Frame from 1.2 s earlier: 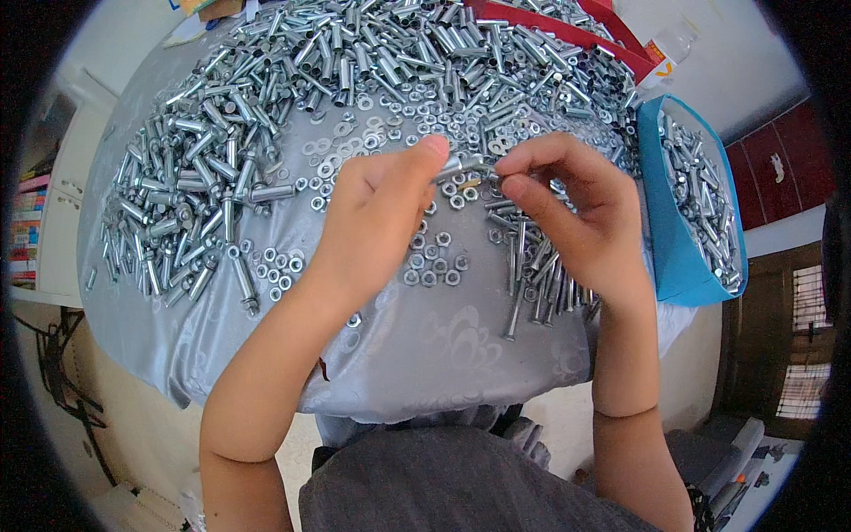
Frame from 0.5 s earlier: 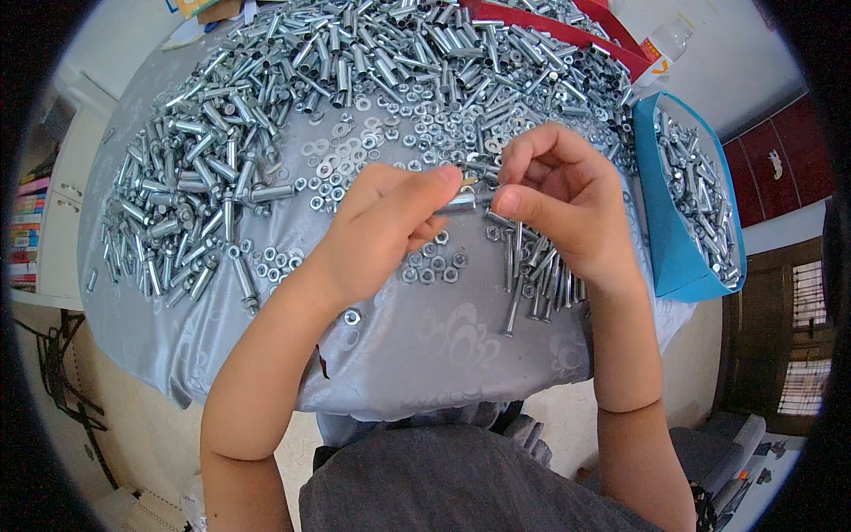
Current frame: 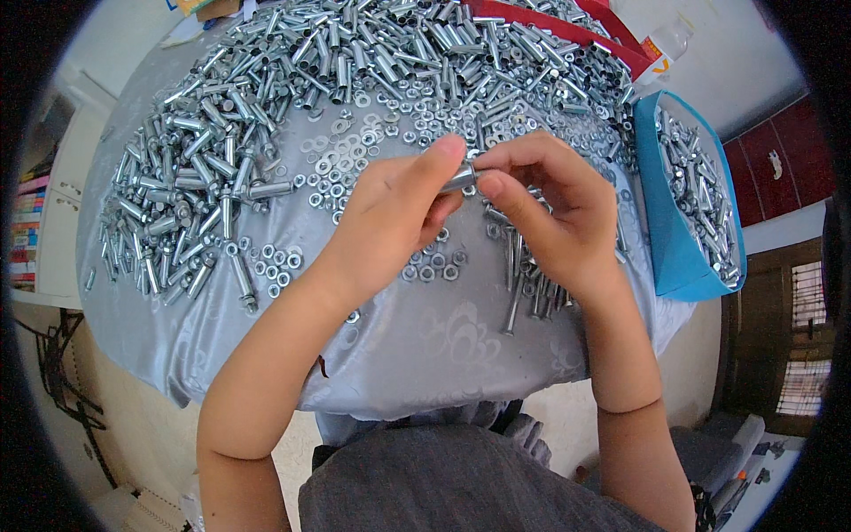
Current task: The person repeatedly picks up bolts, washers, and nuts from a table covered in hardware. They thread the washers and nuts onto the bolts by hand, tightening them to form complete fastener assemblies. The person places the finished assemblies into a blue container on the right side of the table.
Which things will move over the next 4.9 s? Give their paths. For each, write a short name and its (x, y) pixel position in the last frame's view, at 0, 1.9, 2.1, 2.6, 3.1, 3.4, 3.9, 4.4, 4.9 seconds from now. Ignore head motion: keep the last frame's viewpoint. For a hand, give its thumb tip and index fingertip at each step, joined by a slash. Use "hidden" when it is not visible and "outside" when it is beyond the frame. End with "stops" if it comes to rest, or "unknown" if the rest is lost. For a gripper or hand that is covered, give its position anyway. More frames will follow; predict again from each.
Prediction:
steel sleeve anchor bolt: (457, 180) (348, 136) (352, 136) (357, 138) (373, 141) (376, 144) (378, 144) (406, 165) (452, 193)
flat steel washer: (475, 174) (359, 125) hidden hidden hidden hidden hidden (423, 159) hidden
split lock washer: hidden hidden hidden hidden hidden hidden (527, 204) (485, 182) (477, 187)
left hand: (452, 142)/(429, 218) (350, 107)/(363, 126) (354, 107)/(368, 126) (361, 112)/(375, 131) (377, 114)/(392, 136) (381, 117)/(395, 140) (381, 120)/(395, 140) (418, 140)/(423, 168) (458, 166)/(450, 195)
right hand: (483, 186)/(488, 167) (515, 209)/(511, 191) (516, 205)/(517, 191) (532, 198)/(530, 197) (535, 209)/(527, 197) (530, 208)/(527, 199) (530, 214)/(526, 203) (494, 195)/(501, 182) (486, 199)/(481, 186)

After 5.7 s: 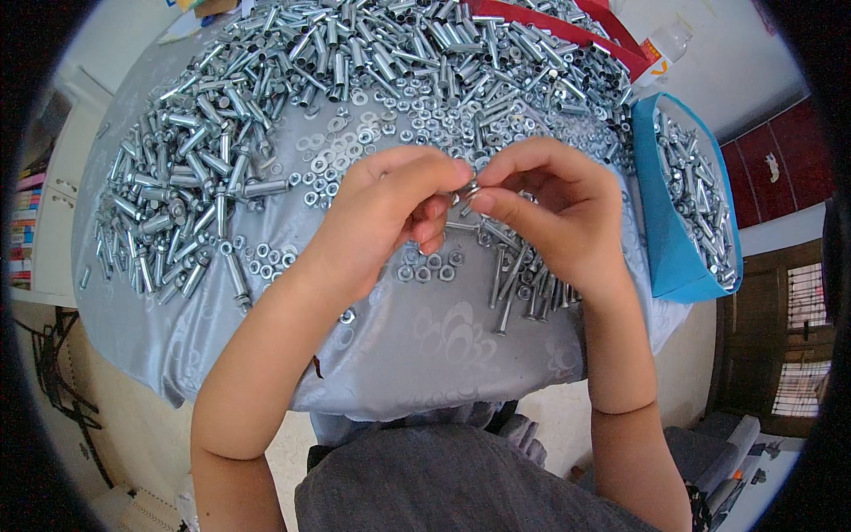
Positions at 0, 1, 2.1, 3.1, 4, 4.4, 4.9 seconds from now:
steel sleeve anchor bolt: (452, 197) (446, 175) (440, 192) (440, 181) (462, 179) (446, 184) (432, 174)
flat steel washer: hidden hidden (446, 194) (456, 182) (472, 178) (461, 186) hidden
split lock washer: (471, 192) (468, 171) (459, 196) (462, 182) (477, 178) (466, 187) (475, 191)
left hand: (457, 165)/(454, 188) (449, 143)/(445, 174) (420, 114)/(468, 197) (434, 120)/(482, 183) (456, 138)/(486, 180) (438, 136)/(482, 162) (459, 156)/(485, 176)
right hand: (482, 201)/(485, 177) (481, 190)/(486, 161) (467, 213)/(476, 179) (474, 202)/(473, 166) (481, 195)/(486, 164) (478, 204)/(482, 172) (475, 203)/(492, 129)

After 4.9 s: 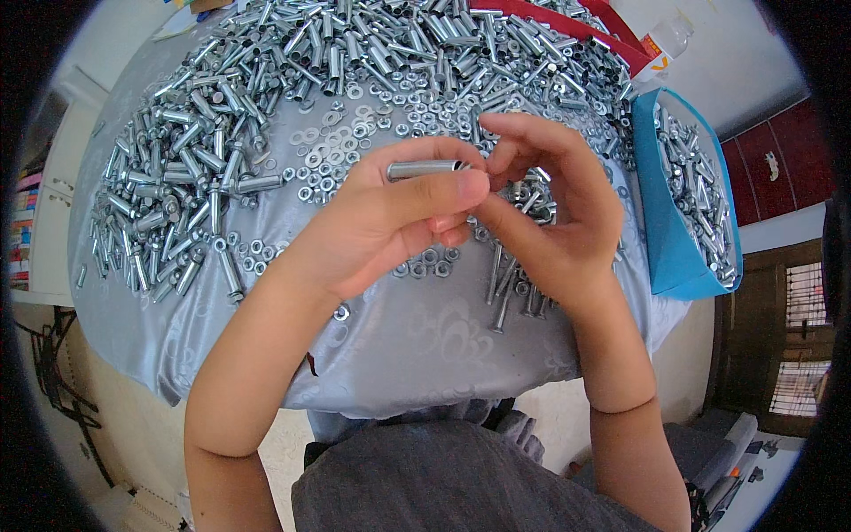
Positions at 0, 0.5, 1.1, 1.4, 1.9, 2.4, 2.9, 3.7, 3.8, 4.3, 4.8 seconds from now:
steel sleeve anchor bolt: (428, 168) (435, 178) (426, 173) (420, 170) (421, 173) (417, 171) (434, 180) (431, 184) (427, 181) (426, 168) (383, 141)
flat steel washer: hidden hidden hidden hidden hidden hidden (445, 178) (444, 185) (442, 184) (439, 169) (393, 137)
split lock washer: (472, 186) (481, 190) (484, 178) (482, 173) (483, 175) (470, 176) (456, 177) (452, 187) (450, 184) (447, 169) (398, 137)
left hand: (455, 150)/(483, 170) (451, 147)/(489, 171) (470, 148)/(476, 194) (469, 150)/(474, 190) (470, 146)/(468, 196) (459, 147)/(478, 190) (439, 119)/(482, 180) (420, 110)/(457, 184) (416, 103)/(458, 185) (409, 101)/(427, 182) (371, 89)/(379, 158)
right hand: (472, 198)/(490, 121) (475, 208)/(481, 157) (488, 191)/(490, 161) (486, 189)/(487, 155) (489, 187)/(489, 157) (482, 188)/(478, 149) (473, 198)/(482, 164) (460, 212)/(457, 158) (459, 206)/(464, 155) (474, 209)/(483, 174) (477, 273)/(462, 253)

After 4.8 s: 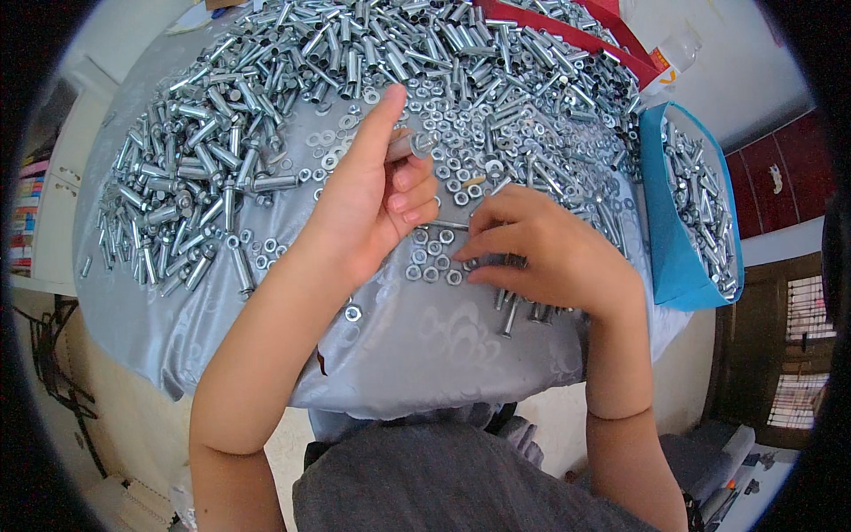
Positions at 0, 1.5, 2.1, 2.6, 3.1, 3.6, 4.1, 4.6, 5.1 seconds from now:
steel sleeve anchor bolt: (403, 146) (452, 188) (454, 191) (454, 191) (451, 192) (446, 226) (451, 215) (461, 199) (461, 199)
flat steel washer: (412, 144) (473, 192) (476, 195) (473, 196) (481, 201) (490, 207) (499, 213) (485, 201) hidden
split lock washer: (418, 144) (478, 193) (481, 196) (477, 196) hidden hidden hidden (490, 202) hidden
steel hex nut: (469, 263) (487, 196) (487, 198) (483, 198) (495, 199) (502, 207) (511, 216) (496, 202) (494, 204)
left hand: (392, 96)/(399, 163) (460, 119)/(455, 196) (463, 123)/(455, 199) (466, 131)/(459, 198) (481, 151)/(452, 204) (510, 205)/(471, 213) (490, 177)/(450, 214) (465, 149)/(450, 202) (473, 161)/(452, 200)
right hand: (487, 279)/(474, 259) (489, 232)/(501, 187) (491, 219)/(504, 189) (485, 215)/(498, 190) (490, 216)/(507, 205) (505, 199)/(504, 249) (490, 233)/(503, 230) (484, 213)/(496, 219) (503, 172)/(524, 237)

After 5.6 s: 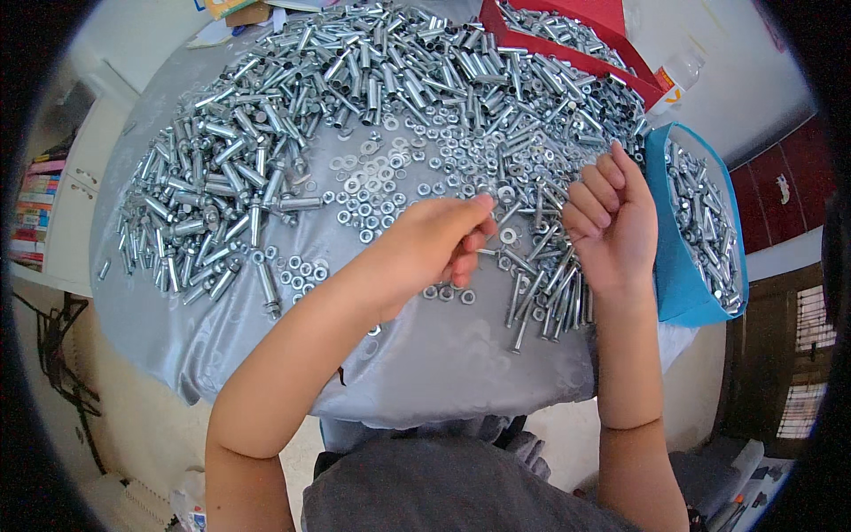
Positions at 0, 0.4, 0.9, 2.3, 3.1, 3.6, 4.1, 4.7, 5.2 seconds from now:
long steel bolt: (483, 251) (483, 251) (494, 251) (470, 192) (499, 182) (499, 194) (525, 206) (506, 209) (447, 165)
steel anchor sleeve: hidden hidden hidden hidden hidden (507, 210) (537, 209) (504, 208) (438, 165)
left hand: (481, 185)/(486, 226) (408, 111)/(429, 141) (483, 263)/(491, 244) (460, 172)/(465, 147) (459, 156)/(461, 127) (486, 195)/(485, 162) (497, 197)/(499, 190) (491, 172)/(469, 231) (421, 136)/(401, 193)
right hand: (624, 148)/(624, 188) (624, 149)/(626, 188) (644, 140)/(644, 177) (585, 281)/(595, 253) (517, 225)/(519, 165) (521, 227)/(522, 168) (522, 220)/(529, 176) (530, 211)/(541, 185) (532, 241)/(537, 228)

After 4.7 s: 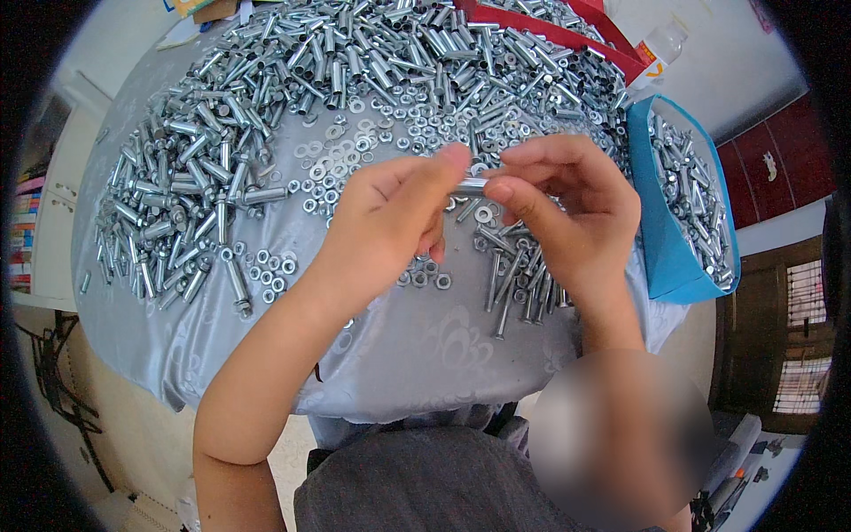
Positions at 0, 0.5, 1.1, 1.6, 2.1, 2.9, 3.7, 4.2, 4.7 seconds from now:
long steel bolt: (469, 185) (404, 142) (441, 167) (443, 176) (441, 171) (429, 157) (443, 174) stops
steel anchor sleeve: (469, 185) (397, 144) (430, 166) (439, 176) (435, 172) (421, 159) (436, 174) stops
flat steel washer: (484, 214) (481, 216) (480, 189) (483, 179) (476, 174) (445, 156) (459, 174) (463, 175) (457, 170)
split lock washer: hidden hidden hidden hidden hidden (494, 205) (488, 184) (482, 175) (465, 170)
left hand: (453, 146)/(434, 213) (378, 115)/(359, 177) (410, 132)/(391, 187) (420, 140)/(403, 193) (416, 138)/(404, 192) (407, 126)/(379, 190) (424, 141)/(397, 196) (429, 147)/(397, 205) (418, 139)/(390, 199)
right hand: (499, 187)/(509, 157) (506, 220)/(511, 206) (490, 186)/(490, 187) (488, 179)/(487, 177) (485, 187)/(483, 163) (516, 215)/(511, 201) (494, 194)/(498, 178) (491, 176)/(494, 158) (477, 192)/(480, 160)

